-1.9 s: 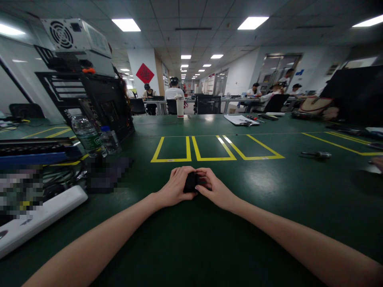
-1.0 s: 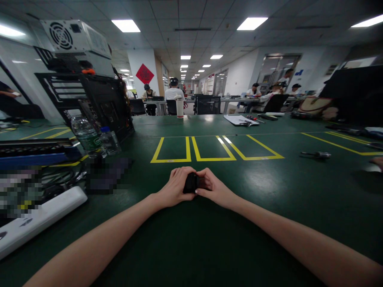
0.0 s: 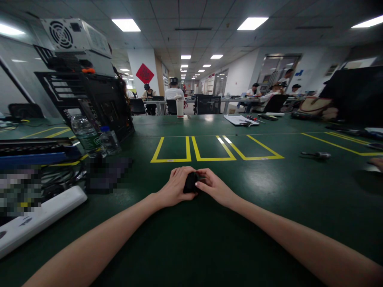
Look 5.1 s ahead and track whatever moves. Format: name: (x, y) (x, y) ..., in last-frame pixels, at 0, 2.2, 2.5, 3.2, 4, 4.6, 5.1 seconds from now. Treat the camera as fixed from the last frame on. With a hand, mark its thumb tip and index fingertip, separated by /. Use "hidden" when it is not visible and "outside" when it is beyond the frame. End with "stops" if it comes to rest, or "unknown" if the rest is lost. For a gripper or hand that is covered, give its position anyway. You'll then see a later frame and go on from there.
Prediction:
small black plastic device: (190, 183) (26, 260) (73, 228) (190, 175) stops
right hand: (198, 184)/(196, 174) (27, 273)/(51, 245) (79, 235)/(87, 219) (196, 182)/(192, 171) (194, 180)/(194, 172) (194, 180)/(193, 173) (194, 175)/(192, 170)

